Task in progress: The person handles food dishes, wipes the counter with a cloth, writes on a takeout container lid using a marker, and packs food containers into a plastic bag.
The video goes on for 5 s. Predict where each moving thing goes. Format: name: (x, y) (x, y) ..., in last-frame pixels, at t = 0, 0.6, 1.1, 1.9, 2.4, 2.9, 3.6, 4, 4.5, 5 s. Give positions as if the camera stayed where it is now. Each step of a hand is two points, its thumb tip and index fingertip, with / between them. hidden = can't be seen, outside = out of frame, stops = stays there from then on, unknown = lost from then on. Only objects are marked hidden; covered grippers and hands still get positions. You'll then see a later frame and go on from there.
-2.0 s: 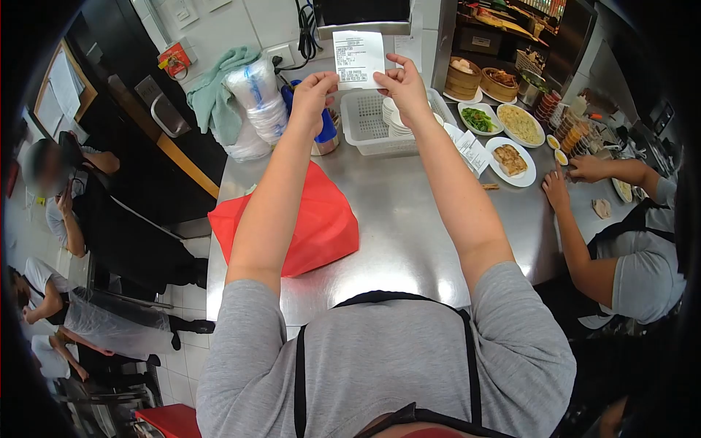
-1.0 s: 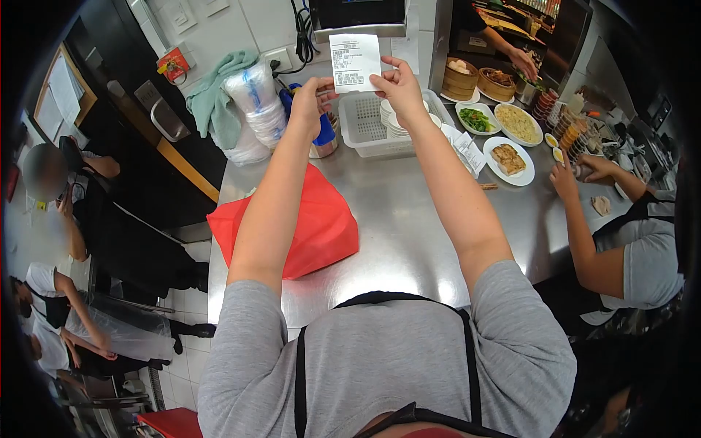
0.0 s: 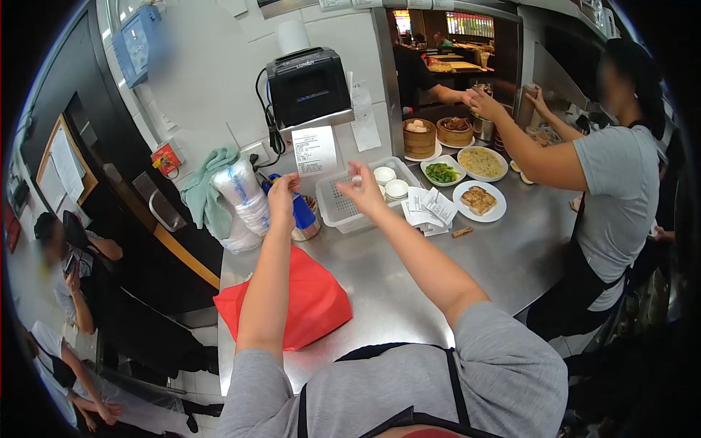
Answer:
left hand: (287, 175)/(297, 173) (366, 324)/(358, 311) (360, 310)/(360, 303) (363, 317)/(363, 313) stops
right hand: (339, 185)/(351, 163) (396, 317)/(396, 308) (394, 294)/(394, 286) (417, 323)/(417, 315) (416, 319)/(415, 312) (409, 295)/(409, 291) (413, 313)/(419, 289) (435, 333)/(442, 310) (436, 335)/(440, 313) (445, 336)/(444, 314)

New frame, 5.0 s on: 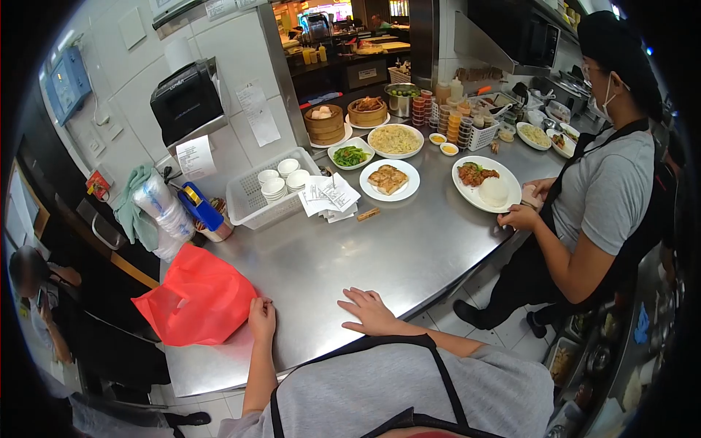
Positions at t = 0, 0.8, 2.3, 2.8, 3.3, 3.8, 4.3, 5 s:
wooden clothespin: (368, 215) (368, 215) (368, 215) (368, 215) (359, 222) (315, 313) (340, 278) (371, 268)
left hand: (269, 304)/(269, 303) (270, 308)/(269, 306) (269, 305)/(269, 305) (273, 308)/(272, 307) (276, 307)/(276, 307) (309, 305)/(311, 304) (332, 273)/(334, 275) (345, 266)/(340, 258)
right hand: (345, 324)/(342, 302) (353, 322)/(351, 315) (349, 318)/(347, 313) (349, 257)/(346, 249) (361, 225)/(357, 217) (308, 316)/(312, 310) (347, 279)/(347, 274) (380, 271)/(381, 263)

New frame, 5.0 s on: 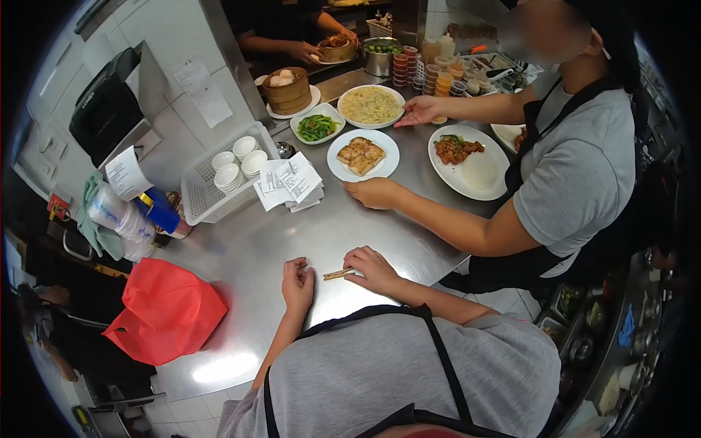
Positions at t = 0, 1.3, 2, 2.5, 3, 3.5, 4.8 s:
wooden clothespin: (337, 274) (307, 285) (310, 283) (310, 284) (314, 280) (307, 294) (489, 95)
left hand: (309, 270)/(303, 261) (294, 292)/(291, 286) (294, 294)/(294, 290) (294, 292)/(293, 290) (294, 293)/(293, 290) (294, 294)/(293, 290) (291, 282)/(290, 281)
right hand: (348, 279)/(349, 270) (323, 292)/(322, 280) (325, 286)/(324, 278) (326, 289)/(325, 280) (310, 286)/(311, 276) (303, 293)/(308, 289) (493, 98)/(495, 95)

